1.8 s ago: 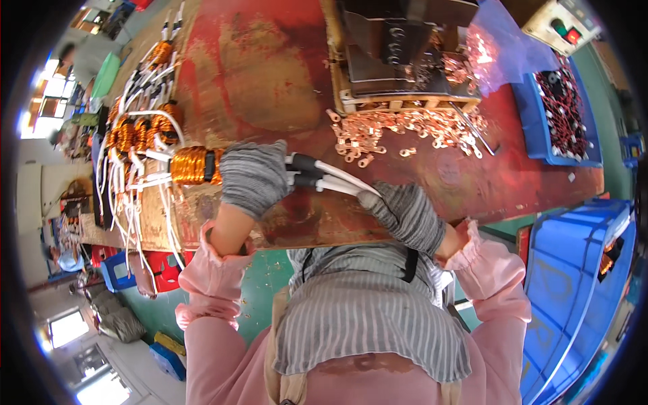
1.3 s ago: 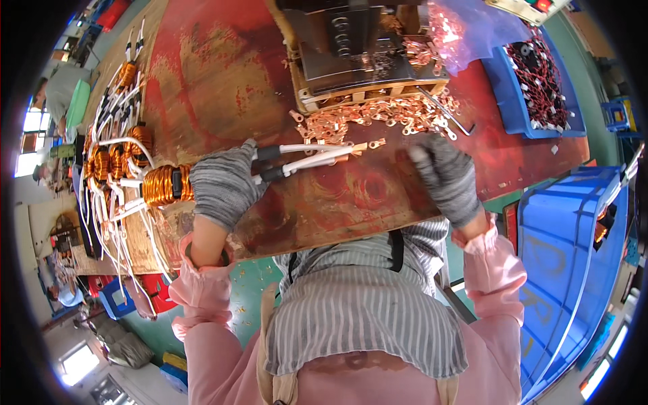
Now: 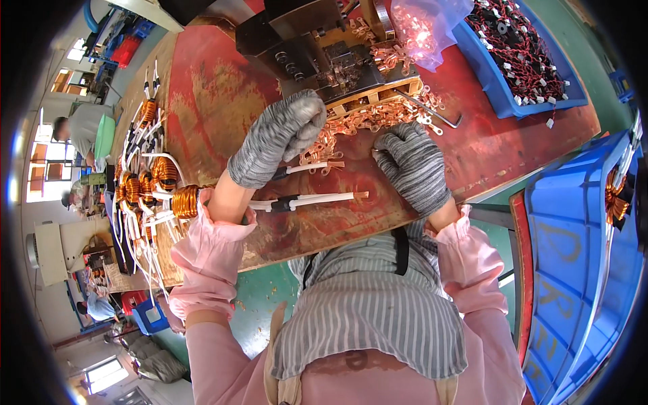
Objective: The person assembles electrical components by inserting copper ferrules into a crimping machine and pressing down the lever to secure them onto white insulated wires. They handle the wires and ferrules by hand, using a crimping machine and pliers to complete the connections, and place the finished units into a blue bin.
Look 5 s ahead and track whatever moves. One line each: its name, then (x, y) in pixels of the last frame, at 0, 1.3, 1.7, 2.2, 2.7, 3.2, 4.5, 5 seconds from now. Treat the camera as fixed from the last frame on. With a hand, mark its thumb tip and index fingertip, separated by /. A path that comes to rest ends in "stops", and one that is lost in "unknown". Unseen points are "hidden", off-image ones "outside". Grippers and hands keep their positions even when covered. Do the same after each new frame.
copper toroidal coil with white leads: (190, 201) (205, 198) (205, 199) (201, 197) (195, 192) (194, 185) (194, 182) (200, 189)
copper ring terminal: hidden (351, 120) (352, 121) (344, 110) (328, 87) (328, 76) hidden hidden
left hand: (313, 105)/(315, 124) (326, 133)/(334, 119) (328, 140)/(337, 118) (294, 145)/(303, 124) (278, 122)/(290, 102) (275, 113)/(278, 98) (273, 110)/(278, 95) (290, 139)/(307, 118)
right hand: (382, 154)/(383, 145) (372, 122)/(365, 112) (367, 121)/(361, 116) (357, 104)/(353, 100) (337, 83)/(339, 78) (342, 72)/(341, 62) (362, 47)/(368, 42) (340, 113)/(340, 106)

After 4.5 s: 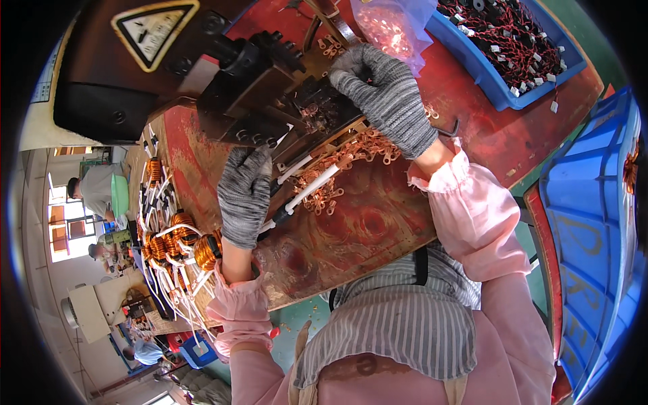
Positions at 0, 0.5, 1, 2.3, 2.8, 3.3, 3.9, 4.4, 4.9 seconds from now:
copper toroidal coil with white leads: (209, 250) (215, 258) (209, 262) (226, 259) (225, 260) (228, 258) (222, 258) (211, 244) (211, 241)
copper ring terminal: hidden hidden (327, 158) (388, 203) (385, 200) (388, 197) (390, 195) (364, 148) (349, 130)
copper ring terminal: hidden hidden hidden hidden (335, 172) (337, 174) (324, 172) (310, 130) (308, 115)
left hand: (264, 163)/(265, 147) (287, 190)/(297, 167) (275, 200)/(274, 183) (327, 188)/(330, 169) (314, 189)/(314, 174) (321, 187)/(321, 171) (294, 202)/(297, 185) (276, 173)/(283, 151) (268, 162)/(268, 145)
right hand: (333, 78)/(338, 69) (326, 160)/(327, 148) (330, 194)/(336, 186) (342, 184)/(339, 173) (350, 172)/(341, 163) (348, 175)/(337, 162) (338, 166)/(332, 160) (322, 124)/(320, 115) (315, 109)/(312, 100)

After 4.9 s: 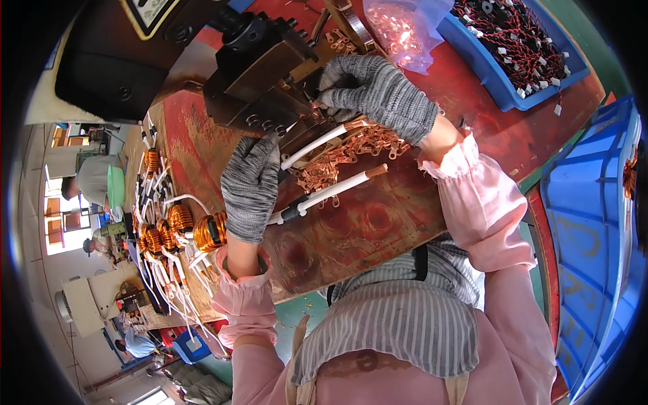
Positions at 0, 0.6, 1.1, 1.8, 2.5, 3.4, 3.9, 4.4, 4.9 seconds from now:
copper toroidal coil with white leads: (211, 232) (212, 231) (213, 230) (237, 234) (241, 237) (218, 247) (206, 225) (198, 224) (209, 217)
copper ring terminal: (356, 124) (348, 123) (357, 120) (424, 207) (429, 186) (272, 129) (232, 68) (160, 115) (196, 88)
copper ring terminal: (316, 105) (312, 104) hidden hidden (387, 167) (277, 138) (243, 91) (175, 119) (211, 95)
left hand: (273, 152)/(273, 136) (268, 153)/(266, 136) (271, 153)/(268, 136) (341, 203)/(341, 168) (337, 211)/(319, 170) (252, 186)/(248, 186) (230, 134)/(222, 135) (194, 137)/(203, 142) (311, 192)/(304, 173)
right hand: (324, 100)/(321, 91) (320, 98)/(320, 90) (346, 64)/(350, 63) (373, 166)/(386, 181) (393, 229)/(381, 212) (352, 231)/(353, 220) (322, 241)/(319, 233) (305, 244)/(303, 240) (325, 193)/(327, 180)

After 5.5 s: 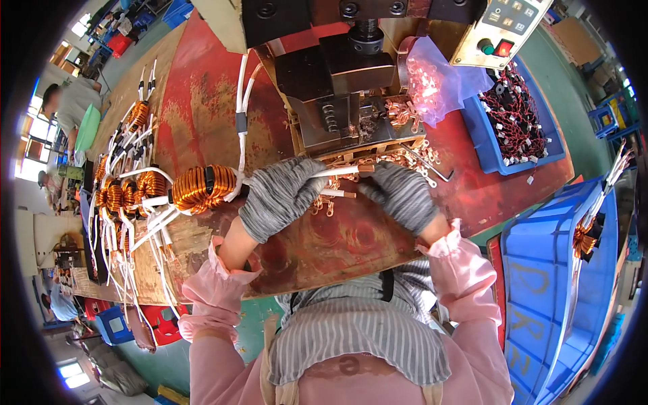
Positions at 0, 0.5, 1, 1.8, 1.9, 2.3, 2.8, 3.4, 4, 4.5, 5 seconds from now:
copper toroidal coil with white leads: (205, 188) (205, 188) (207, 190) (207, 190) (207, 190) (206, 190) (205, 186) (208, 175) stops
copper ring terminal: hidden hidden hidden (365, 163) (364, 163) (365, 161) (357, 145) (352, 125) (349, 120) (338, 121) (339, 121)
left hand: (319, 182)/(319, 167) (350, 177)/(357, 159) (352, 173)/(355, 155) (346, 171)/(349, 156) (345, 171)/(349, 158) (348, 177)/(352, 159) (300, 166)/(318, 144) (292, 149)/(304, 132) (282, 154)/(295, 131) (277, 152)/(296, 131) (283, 153)/(302, 131)
right hand: (364, 186)/(368, 176) (348, 177)/(347, 168) (354, 177)/(352, 164) (382, 166)/(377, 151) (380, 166)/(375, 151) (378, 170)/(374, 157) (370, 146)/(369, 135) (366, 121)/(365, 114) (362, 116)/(360, 108) (364, 112)/(365, 106) (387, 113)/(389, 109)

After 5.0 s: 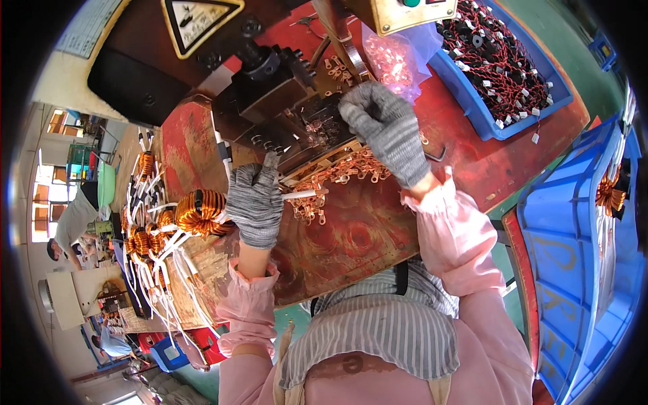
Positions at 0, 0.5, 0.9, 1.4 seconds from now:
copper toroidal coil with white leads: (201, 212) (206, 230) stops
copper ring terminal: (309, 130) (315, 139) (358, 235) (358, 211)
left hand: (265, 175)/(273, 151) (278, 188)/(273, 168) (314, 225)/(299, 221) (321, 208)/(314, 194)
right hand: (344, 110)/(346, 105) (329, 220)/(333, 206) (324, 190)/(326, 175) (354, 176)/(346, 163)

